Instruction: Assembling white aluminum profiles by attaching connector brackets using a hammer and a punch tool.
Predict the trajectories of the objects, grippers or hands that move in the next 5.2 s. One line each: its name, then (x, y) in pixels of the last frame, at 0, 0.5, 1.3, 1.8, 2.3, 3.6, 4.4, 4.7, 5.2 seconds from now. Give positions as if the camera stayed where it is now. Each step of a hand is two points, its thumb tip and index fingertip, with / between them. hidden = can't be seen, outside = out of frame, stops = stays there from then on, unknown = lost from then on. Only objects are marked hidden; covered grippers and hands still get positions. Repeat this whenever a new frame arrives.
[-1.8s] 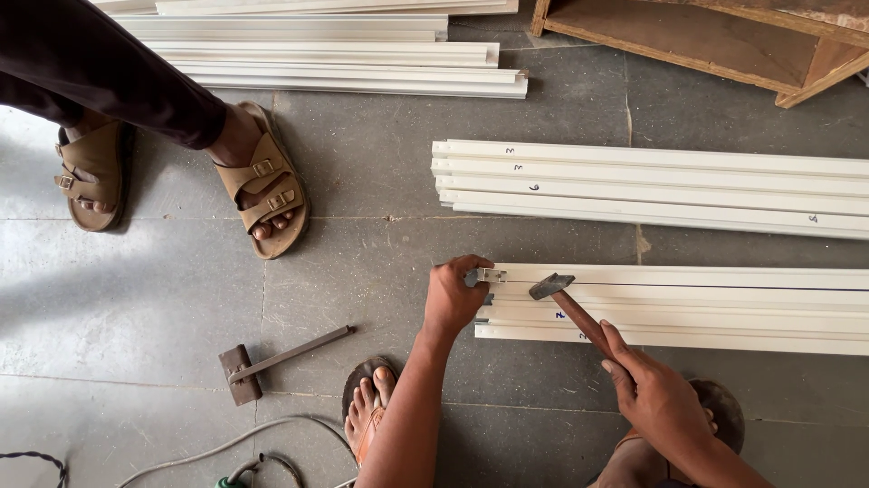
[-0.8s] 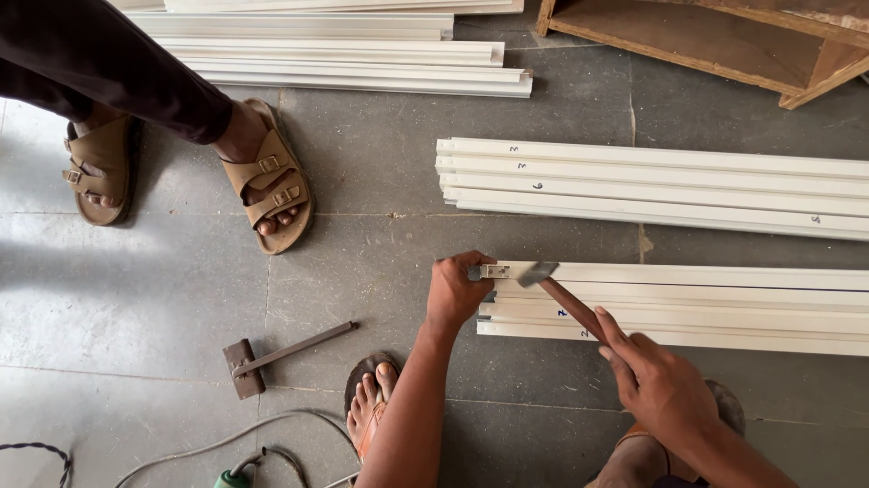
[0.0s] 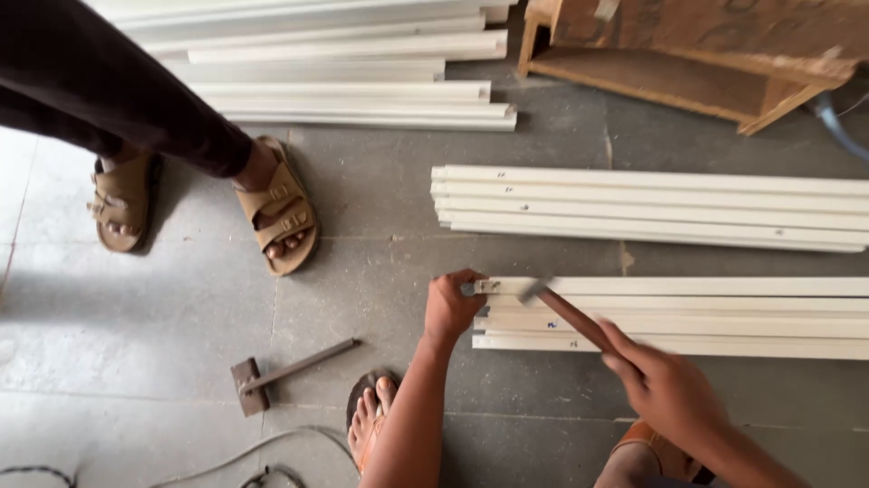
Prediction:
wooden-handled hammer: (625, 361) outside stops
small white connector bracket: (483, 286) (447, 260) (424, 327) stops
long white aluminum profile: (679, 347) (679, 347) (776, 384) (695, 393) (752, 398) (725, 384) (769, 374) (765, 363) (749, 369)
shorter white aluminum profile: (665, 331) (665, 331) (665, 331) (665, 331) (744, 360) (723, 346) (760, 344) (760, 343) (749, 354)
left hand: (482, 293)/(484, 277) (454, 266)/(445, 260) (479, 355)/(469, 342) (475, 342)/(465, 339) (499, 338)/(490, 309) (484, 321)/(477, 324) (486, 344)/(481, 344) (499, 329)/(485, 315) (506, 339)/(491, 320)
right hand: (602, 363)/(598, 315) (844, 436)/(839, 433) outside (731, 474)/(709, 406) (561, 380)/(571, 342) (602, 338)/(591, 327) (574, 366)/(568, 361) (582, 359)/(573, 321) (576, 372)/(577, 327)

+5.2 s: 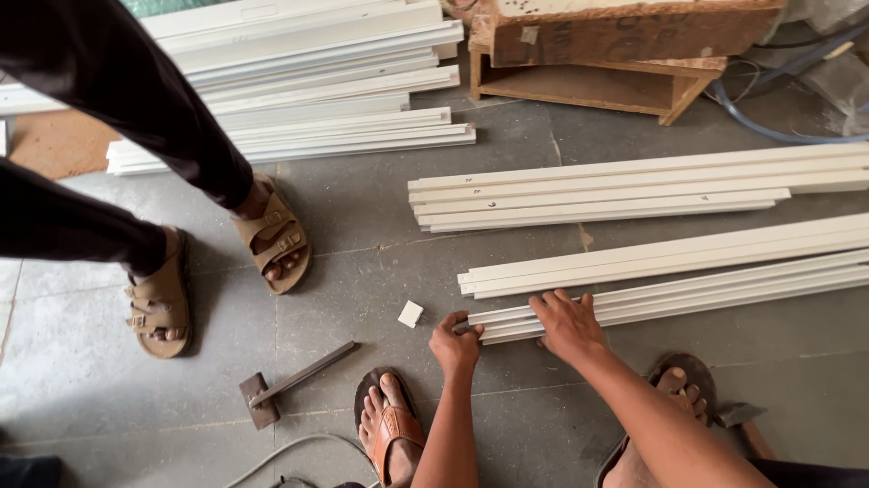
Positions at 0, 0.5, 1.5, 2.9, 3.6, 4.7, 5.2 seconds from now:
small white connector bracket: (410, 314) (410, 314) (410, 314) (410, 314) (410, 314) (404, 335) (470, 340)
long white aluminum profile: (668, 306) (655, 317) (655, 317) (653, 309) (638, 304) (636, 320) (636, 320)
shorter white aluminum profile: (663, 291) (645, 304) (645, 304) (637, 295) (616, 289) (630, 322) (630, 322)
long white aluminum profile: (665, 264) (648, 279) (652, 296) (639, 282) (610, 274) (622, 328) (622, 328)
long white aluminum profile: (665, 255) (665, 255) (641, 272) (630, 268) (600, 261) (617, 318) (617, 318)
long white aluminum profile: (665, 244) (665, 244) (633, 238) (630, 256) (599, 250) (610, 309) (610, 309)
left hand: (479, 327)/(464, 314) (472, 312)/(460, 308) (459, 274)/(441, 253) (491, 360)/(490, 277) (430, 292)/(451, 278) (411, 336)/(394, 331) (474, 345)/(473, 325)
right hand: (541, 342)/(535, 303) (530, 307)/(537, 288) (523, 299)/(531, 301) (563, 349)/(529, 272) (559, 344)/(531, 262) (558, 355)/(538, 262) (802, 200)/(810, 140)

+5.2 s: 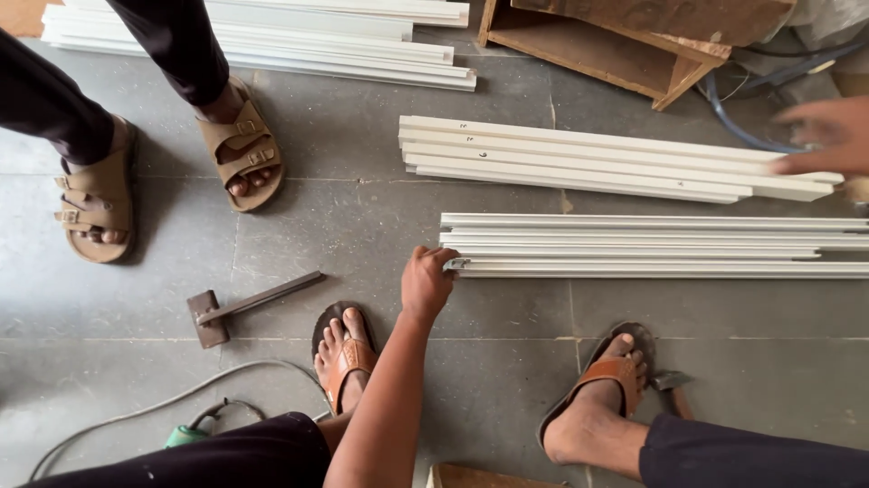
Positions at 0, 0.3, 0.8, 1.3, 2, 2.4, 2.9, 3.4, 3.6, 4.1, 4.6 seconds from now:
wooden-handled hammer: (678, 399) (678, 399) (706, 398) (655, 276) (549, 277) (542, 280) (604, 137) (550, 281) (537, 310) (522, 300) (520, 302)
left hand: (454, 274)/(456, 254) (454, 267)/(451, 246) (448, 282)/(444, 261) (454, 279)/(451, 263) (456, 277)/(456, 262) (457, 279)/(451, 267) (461, 274)/(456, 259) (454, 270)/(453, 256) (447, 265)/(452, 253) (458, 270)/(451, 254) (452, 256)/(446, 240)

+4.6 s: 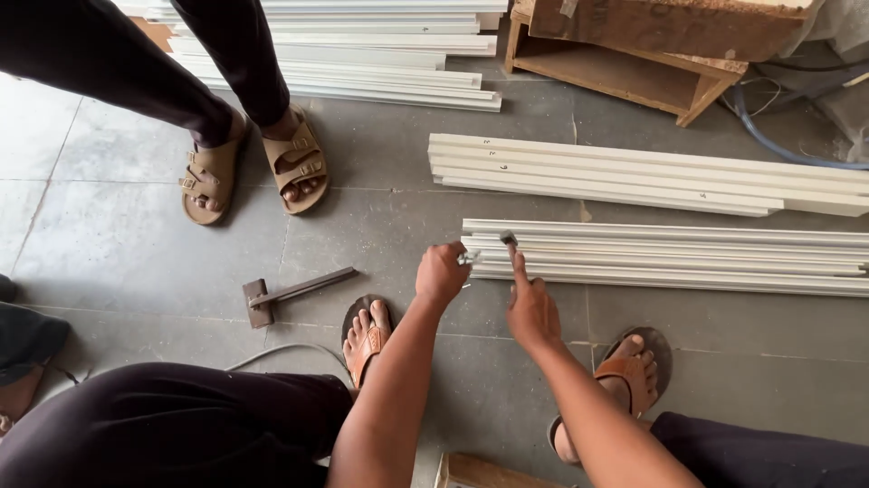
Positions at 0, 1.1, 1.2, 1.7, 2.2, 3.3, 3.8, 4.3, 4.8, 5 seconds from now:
wooden-handled hammer: (530, 309) (522, 314) (535, 318) (528, 309) (531, 319) (522, 320) (540, 338) stops
small white connector bracket: (468, 258) (381, 114) (425, 159) (493, 230) (490, 248) (486, 246) (484, 245) (493, 241) (483, 236) (483, 237)
left hand: (467, 263)/(463, 248) (379, 135)/(383, 106) (421, 171)/(428, 149) (496, 238)/(493, 224) (481, 255)/(484, 243) (479, 251)/(485, 240) (481, 253)/(484, 238) (485, 243)/(488, 232) (482, 244)/(480, 230) (481, 246)/(479, 231)
right hand: (513, 289)/(516, 246) (509, 258)/(522, 227) (514, 260)/(528, 228) (513, 265)/(531, 230) (512, 277)/(526, 242) (503, 284)/(506, 240) (519, 291)/(534, 255) (519, 299)/(528, 257) stops

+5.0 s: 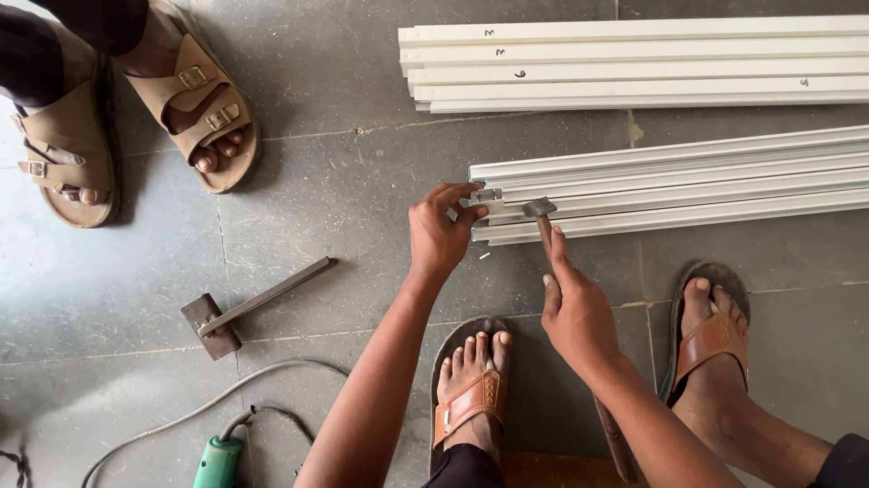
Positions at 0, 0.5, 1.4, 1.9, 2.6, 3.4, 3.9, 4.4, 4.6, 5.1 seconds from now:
wooden-handled hammer: (584, 343) (582, 341) (571, 337) (588, 341) (588, 343) (590, 342) (588, 341) (570, 322) (570, 325) (581, 328)
small white connector bracket: (485, 195) (502, 212) (499, 209) (474, 195) (486, 200) stops
left hand: (484, 208)/(479, 186) (477, 222)/(489, 204) (481, 219)/(486, 199) (477, 210)/(470, 187) (469, 212)/(478, 191) (475, 211)/(481, 187) (472, 213)/(479, 189) (475, 210)/(480, 188) (476, 214)/(480, 189) (468, 217)/(475, 197)
right hand: (547, 280)/(561, 225) (548, 280)/(562, 225) (531, 275)/(542, 221) (549, 281)/(562, 229) (548, 283)/(561, 228) (548, 283)/(563, 227) (548, 282)/(562, 226) (528, 263)/(545, 206) (524, 263)/(539, 197) (541, 267)/(557, 211)

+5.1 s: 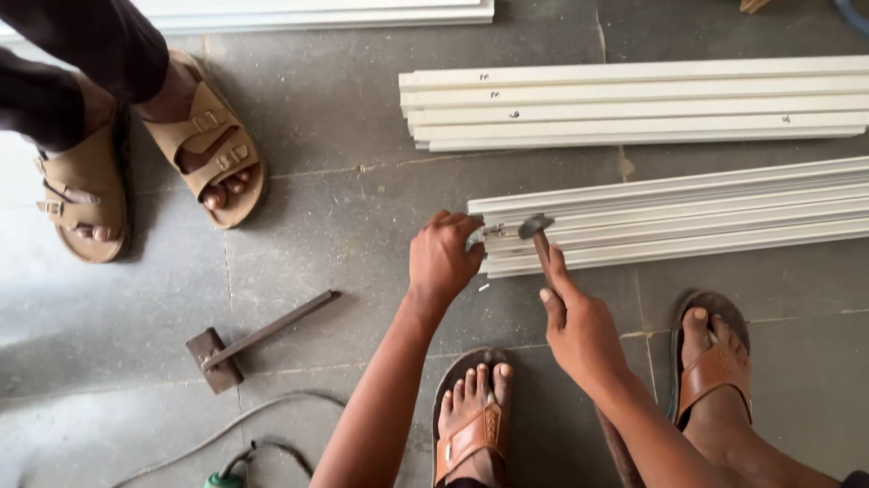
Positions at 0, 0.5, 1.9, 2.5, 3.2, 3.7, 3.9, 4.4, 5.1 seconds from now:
wooden-handled hammer: (584, 355) (585, 355) (588, 357) (590, 355) (554, 289) (606, 364) (607, 370) (619, 390) (619, 390)
small white connector bracket: (492, 230) (504, 223) (485, 199) (485, 198) (486, 198) (481, 199) (485, 199) (486, 214) (408, 354)
left hand: (471, 245)/(478, 226) (500, 228)/(498, 214) (474, 207)/(481, 192) (477, 209)/(482, 192) (479, 208)/(482, 191) (482, 213)/(478, 193) (486, 210)/(479, 188) (471, 217)/(481, 202) (351, 338)/(337, 313)
right hand: (543, 294)/(558, 240) (547, 295)/(558, 238) (548, 295)/(563, 239) (545, 285)/(560, 232) (516, 253)/(532, 197) (555, 337)/(552, 348) (568, 321)/(576, 328) (589, 281)/(556, 189) (593, 285)/(559, 196)

